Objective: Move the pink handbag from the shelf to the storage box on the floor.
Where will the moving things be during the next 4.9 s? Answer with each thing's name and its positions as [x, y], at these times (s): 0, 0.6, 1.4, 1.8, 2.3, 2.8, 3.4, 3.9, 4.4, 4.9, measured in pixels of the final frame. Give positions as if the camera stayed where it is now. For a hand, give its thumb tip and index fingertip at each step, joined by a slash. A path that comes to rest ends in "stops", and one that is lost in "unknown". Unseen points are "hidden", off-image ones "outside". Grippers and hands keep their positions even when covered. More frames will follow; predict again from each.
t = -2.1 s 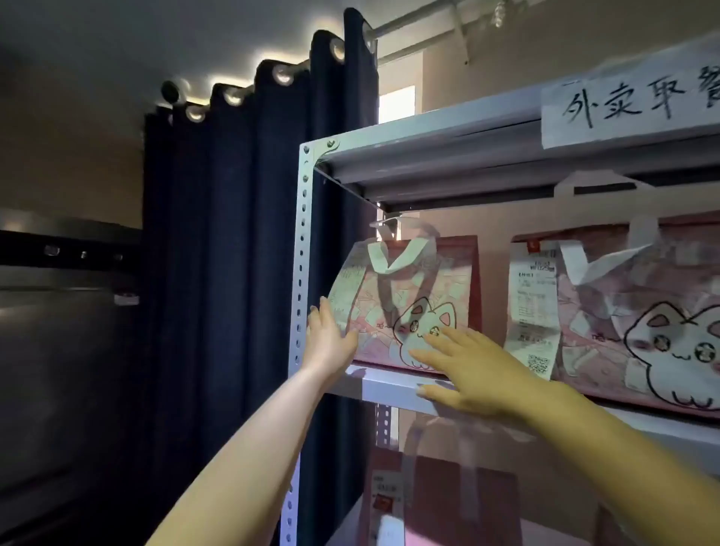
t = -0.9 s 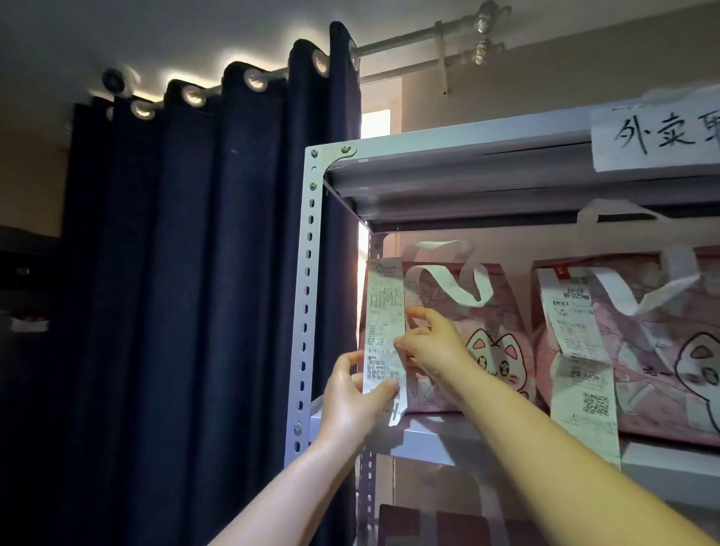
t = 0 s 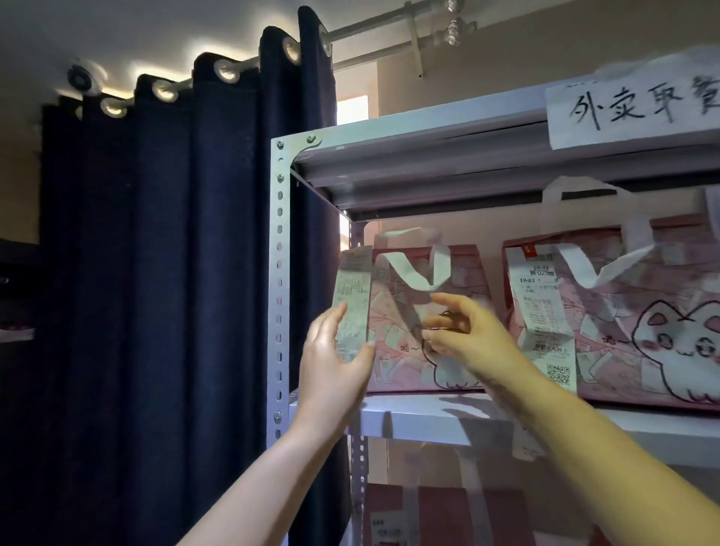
plain pink handbag with long receipt marked 2: [448, 520] [448, 520] [448, 520] [448, 520] [448, 520] [448, 520] [448, 520] [448, 520] outside outside
left hand: [372, 338]/[346, 294] [553, 358]/[528, 361] [530, 388]/[520, 372] [528, 383]/[512, 358] [484, 507]/[480, 472] outside outside outside [376, 542]/[369, 523] outside
right hand: [423, 336]/[427, 297] [599, 321]/[596, 306] [556, 356]/[537, 306] [550, 351]/[547, 309] [548, 487]/[537, 453] outside outside outside outside outside

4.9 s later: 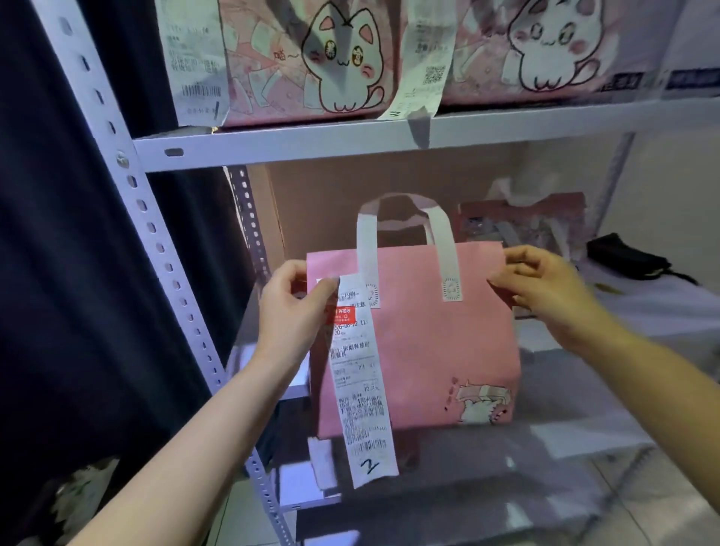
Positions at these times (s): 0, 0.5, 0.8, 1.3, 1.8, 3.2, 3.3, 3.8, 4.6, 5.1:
plain pink handbag with long receipt marked 2: [413, 338] outside outside outside outside outside outside [713, 362] [652, 416] [643, 414]
left hand: [331, 277]/[328, 277] [629, 413]/[601, 404] outside outside outside outside outside [713, 312]/[712, 314] [661, 379]/[655, 378] [690, 323]/[679, 323]
right hand: [489, 277]/[489, 260] outside outside outside outside outside outside outside [681, 377]/[673, 375] [711, 323]/[701, 323]

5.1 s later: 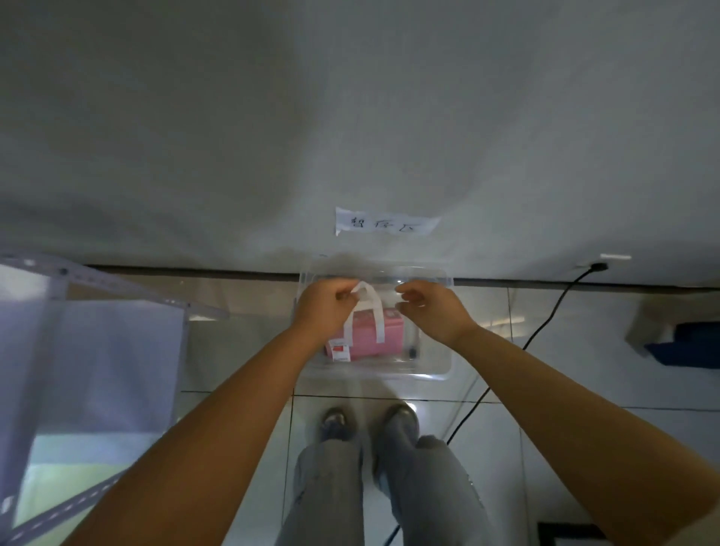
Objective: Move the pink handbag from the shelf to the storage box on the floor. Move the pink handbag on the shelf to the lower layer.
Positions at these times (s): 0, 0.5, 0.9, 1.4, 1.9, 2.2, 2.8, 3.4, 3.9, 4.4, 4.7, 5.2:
left hand: [357, 295]/[356, 281] [80, 382]/[65, 276] unknown
right hand: [396, 305]/[397, 291] [204, 378]/[163, 344] unknown

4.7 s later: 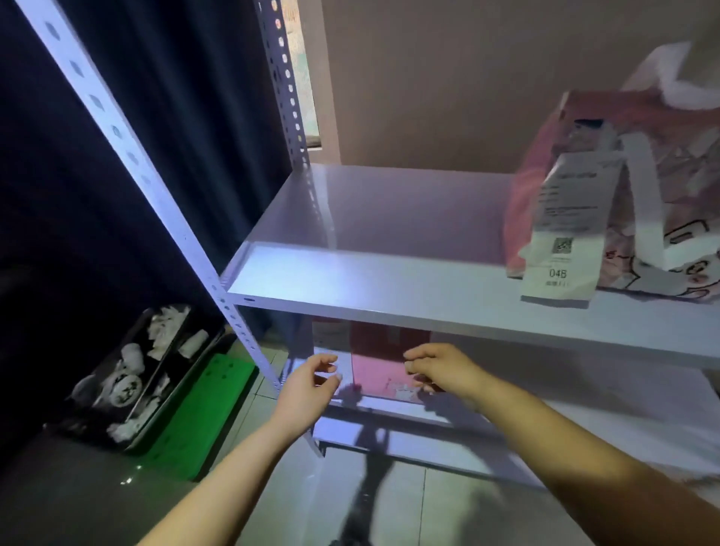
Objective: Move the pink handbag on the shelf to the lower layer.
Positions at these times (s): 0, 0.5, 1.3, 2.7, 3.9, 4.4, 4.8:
pink cat-print handbag with receipt 046: [630, 197] [630, 197] [630, 197] [630, 197] [630, 197] [561, 202] [404, 179]
small plain pink handbag with QR receipt: [377, 360] [377, 360] [377, 360] [369, 361] [395, 355] stops
left hand: [339, 373]/[338, 357] [308, 383]/[302, 360] [309, 411]/[315, 399] [315, 349]/[308, 338] [554, 202]/[527, 160] [517, 204]/[523, 167] [345, 164]/[348, 136]
right hand: [409, 369]/[404, 361] [357, 393]/[360, 381] [338, 415]/[338, 419] [404, 366]/[408, 355] outside [696, 213]/outside [461, 163]/[487, 97]

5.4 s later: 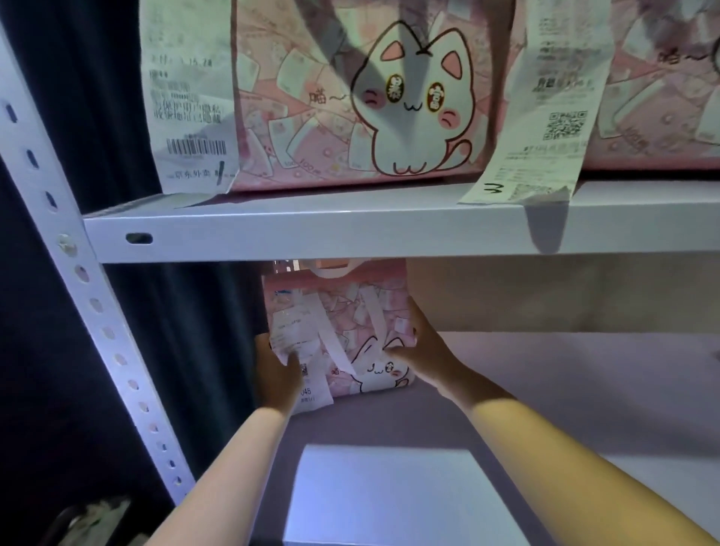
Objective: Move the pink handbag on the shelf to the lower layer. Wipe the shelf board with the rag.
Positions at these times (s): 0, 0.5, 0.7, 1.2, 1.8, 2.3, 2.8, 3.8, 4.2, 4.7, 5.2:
dark folded rag: outside outside outside outside outside outside outside outside outside [664, 353] [709, 404]
left hand: [294, 351]/[283, 338] [381, 396]/[355, 337] [487, 414]/[457, 353] [716, 470]/[622, 416] outside/[663, 408] outside/[661, 408] outside/[662, 408] [709, 440]/[620, 401] [711, 441]/[626, 402] [688, 443]/[622, 415] [701, 439]/[622, 406]
right hand: [386, 352]/[405, 294] [451, 401]/[458, 342] [546, 431]/[547, 373] outside outside outside outside outside outside [687, 357]/[658, 334] outside/[708, 384]

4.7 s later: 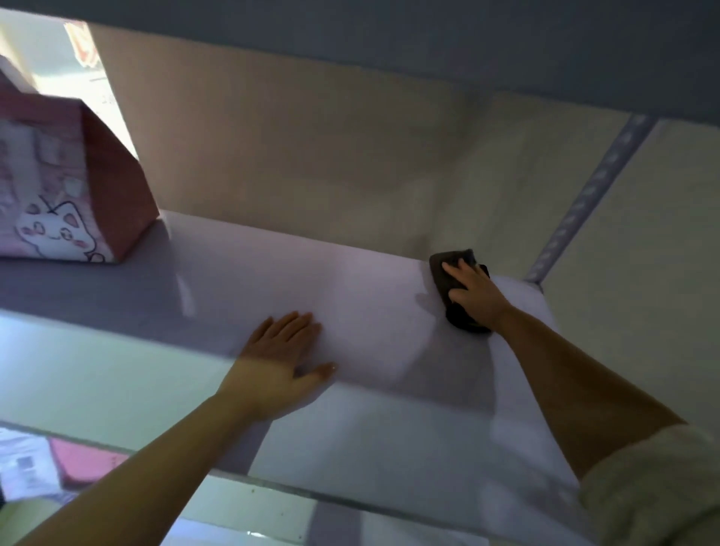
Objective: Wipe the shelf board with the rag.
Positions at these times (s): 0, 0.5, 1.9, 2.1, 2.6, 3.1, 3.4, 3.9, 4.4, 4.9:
dark folded rag: [461, 290] [438, 344] [377, 286] [368, 266] [349, 308] [319, 394] [283, 416] [318, 347] [377, 301] [352, 257]
left hand: [331, 366]/[314, 331] [331, 364]/[318, 323] [238, 350]/[235, 325] [240, 349]/[234, 326] [239, 345]/[233, 326] [186, 355]/[218, 308] [148, 348]/[184, 310] [145, 344]/[177, 304] [153, 341]/[181, 309] [169, 336]/[174, 308]
right hand: [449, 294]/[443, 266] [437, 359]/[411, 318] [359, 292]/[368, 262] [359, 275]/[354, 249] [365, 323]/[328, 306] [322, 384]/[304, 358] [263, 417]/[285, 374] [269, 340]/[320, 314] [347, 297]/[374, 276] [323, 259]/[333, 246]

